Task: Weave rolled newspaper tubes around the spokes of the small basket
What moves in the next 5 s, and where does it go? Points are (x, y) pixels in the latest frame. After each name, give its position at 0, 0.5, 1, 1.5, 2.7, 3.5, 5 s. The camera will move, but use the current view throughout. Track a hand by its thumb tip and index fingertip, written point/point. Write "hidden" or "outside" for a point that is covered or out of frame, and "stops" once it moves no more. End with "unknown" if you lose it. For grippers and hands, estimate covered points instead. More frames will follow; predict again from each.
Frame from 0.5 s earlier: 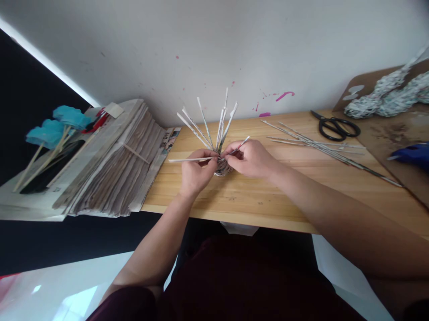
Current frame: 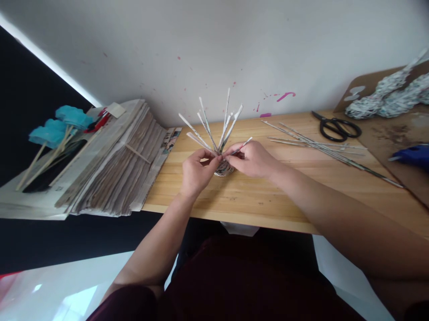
right hand: (226, 158)/(222, 162) (227, 153)/(228, 156) (226, 153)/(226, 154) (227, 153)/(226, 155) (229, 159)/(228, 157) (228, 158)/(227, 158) (220, 157)/(214, 158)

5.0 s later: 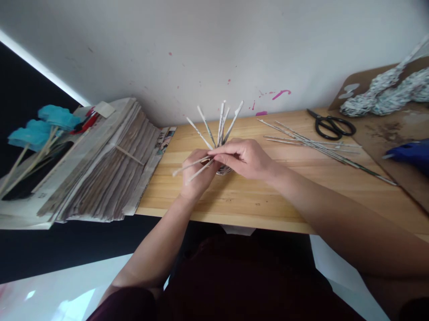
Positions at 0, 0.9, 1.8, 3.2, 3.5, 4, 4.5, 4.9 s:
right hand: (214, 159)/(208, 160) (223, 159)/(222, 157) (224, 160)/(222, 155) (223, 145)/(228, 153) (220, 154)/(229, 157) (219, 156)/(224, 155) (221, 162)/(226, 157) (223, 163)/(229, 159)

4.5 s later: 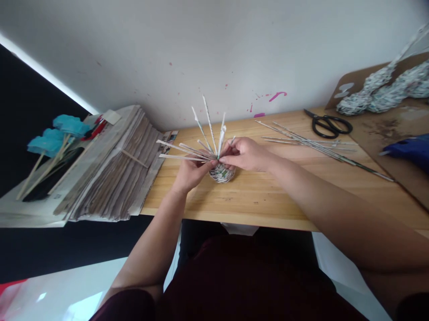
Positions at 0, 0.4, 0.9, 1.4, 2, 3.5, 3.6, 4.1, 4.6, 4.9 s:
left hand: (219, 162)/(216, 162) (220, 165)/(217, 164) (216, 159)/(211, 164) (216, 159)/(211, 162) (219, 161)/(215, 161) (216, 163)/(212, 165) (215, 164)/(213, 165) (216, 167)/(210, 169) (214, 163)/(208, 165) (213, 163)/(211, 164)
right hand: (220, 163)/(224, 158) (222, 164)/(226, 159) (220, 163)/(224, 158) (216, 158)/(222, 156) (215, 155)/(222, 153) (222, 178)/(224, 179) (223, 178)/(225, 179) (226, 169)/(226, 169) (225, 161)/(225, 162) (223, 158)/(224, 160)

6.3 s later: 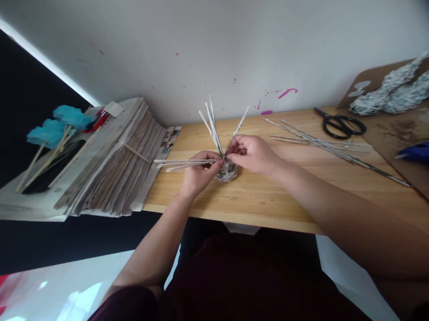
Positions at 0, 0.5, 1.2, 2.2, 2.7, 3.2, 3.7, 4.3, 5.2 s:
small woven newspaper basket with spokes: (226, 169) (227, 169) (227, 170) (226, 170) (228, 170) (220, 168) (218, 169) stops
left hand: (222, 161)/(220, 162) (222, 161)/(220, 163) (222, 160)/(221, 161) (219, 159)/(220, 159) (224, 157)/(222, 160) (220, 158)/(216, 160) (218, 160)/(215, 159) (215, 161)/(216, 163) (214, 159)/(213, 164)
right hand: (227, 158)/(228, 154) (228, 158)/(229, 155) (222, 159)/(227, 158) (222, 158)/(230, 156) (218, 157)/(226, 156) (223, 158)/(226, 158) (221, 163)/(228, 162) (221, 163)/(220, 160) (220, 162)/(218, 159)

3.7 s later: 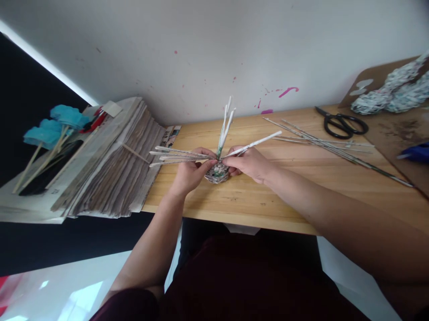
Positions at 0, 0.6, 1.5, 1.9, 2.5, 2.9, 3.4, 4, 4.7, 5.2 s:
right hand: (221, 164)/(228, 163) (220, 163)/(220, 161) (220, 162)/(218, 160) (220, 162)/(215, 160) (217, 165)/(216, 164) (217, 164)/(221, 163) stops

